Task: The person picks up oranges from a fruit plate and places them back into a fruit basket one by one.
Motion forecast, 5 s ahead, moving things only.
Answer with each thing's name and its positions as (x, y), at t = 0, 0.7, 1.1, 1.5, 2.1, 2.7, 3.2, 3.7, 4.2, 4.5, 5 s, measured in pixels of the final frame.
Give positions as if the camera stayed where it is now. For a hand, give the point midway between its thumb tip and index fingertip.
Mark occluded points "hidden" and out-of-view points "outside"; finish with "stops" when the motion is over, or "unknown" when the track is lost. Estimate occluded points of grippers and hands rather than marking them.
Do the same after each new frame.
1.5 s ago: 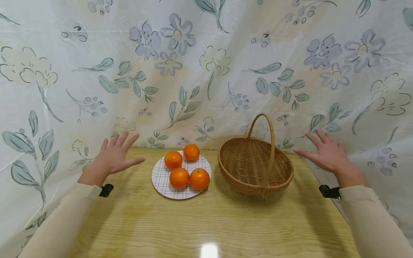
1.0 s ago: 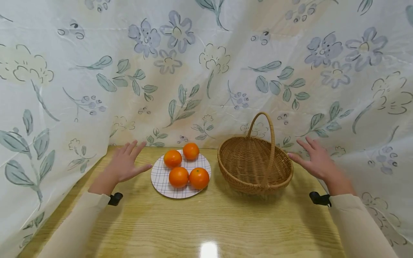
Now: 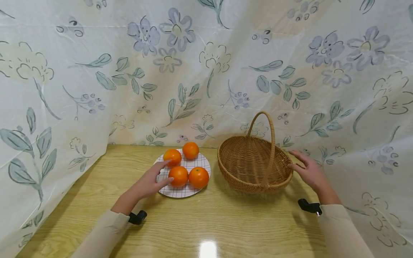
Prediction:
orange: (178, 177) (178, 176) (178, 176) (178, 176) (178, 174) (185, 160) (198, 152) (217, 145) (231, 141) (239, 140) (250, 142)
left hand: (173, 170) (181, 173) (180, 175) (180, 175) (181, 172) (187, 159) (202, 151) (222, 144) (236, 139) (245, 138) (256, 141)

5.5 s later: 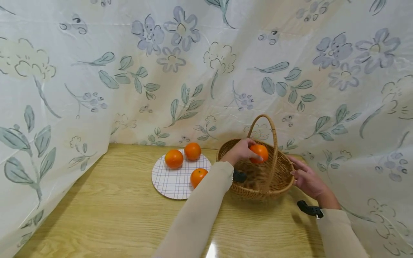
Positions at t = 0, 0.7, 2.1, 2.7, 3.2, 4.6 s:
orange: (258, 154) (259, 161) (249, 175) stops
left hand: (261, 152) (262, 159) (247, 145) (223, 153) (208, 165) (203, 175)

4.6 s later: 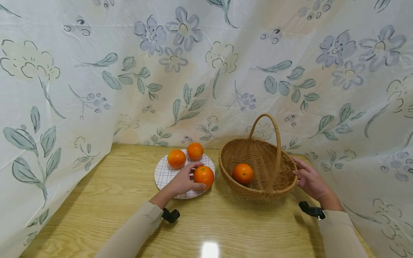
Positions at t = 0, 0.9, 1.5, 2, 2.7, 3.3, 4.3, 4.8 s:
orange: (203, 177) (206, 167) (214, 159) (224, 153) (241, 143) (254, 137) (254, 146) (252, 152)
left hand: (206, 175) (209, 166) (218, 157) (228, 150) (244, 140) (255, 135) (257, 144) (254, 151)

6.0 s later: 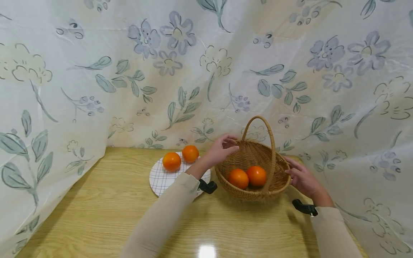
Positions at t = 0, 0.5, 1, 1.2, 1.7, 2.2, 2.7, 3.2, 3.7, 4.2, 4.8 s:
orange: (172, 162) (172, 162) (172, 162) (172, 162) (172, 162) (173, 161) (172, 160) (171, 163) (173, 162) (178, 162) (187, 160)
left hand: (240, 144) (222, 147) (198, 145) (190, 146) (177, 150) (176, 155) (175, 158) (173, 160) (176, 159) (181, 160) (190, 158)

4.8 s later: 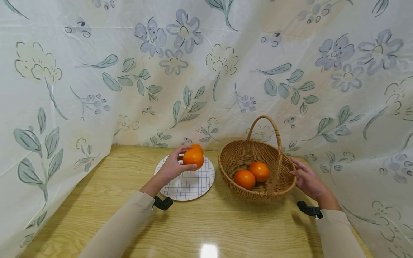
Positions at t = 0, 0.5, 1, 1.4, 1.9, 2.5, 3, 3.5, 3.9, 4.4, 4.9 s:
orange: (193, 159) (200, 156) (209, 151) (219, 147) (231, 143) (244, 140) (246, 142) (246, 154) (245, 160) (249, 166) (249, 166)
left hand: (196, 156) (203, 153) (212, 147) (222, 142) (234, 139) (247, 136) (248, 138) (248, 150) (248, 156) (252, 149) (235, 138)

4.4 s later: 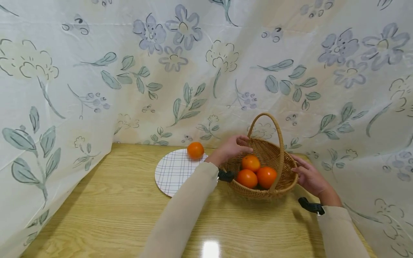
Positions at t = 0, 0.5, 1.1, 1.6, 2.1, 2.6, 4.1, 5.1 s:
orange: (196, 150) (196, 150) (196, 150) (196, 150) (197, 150) (196, 150) (196, 153) (206, 150)
left hand: (252, 145) (235, 134) (206, 138) (198, 144) (197, 147) (199, 148) (197, 151) (208, 148)

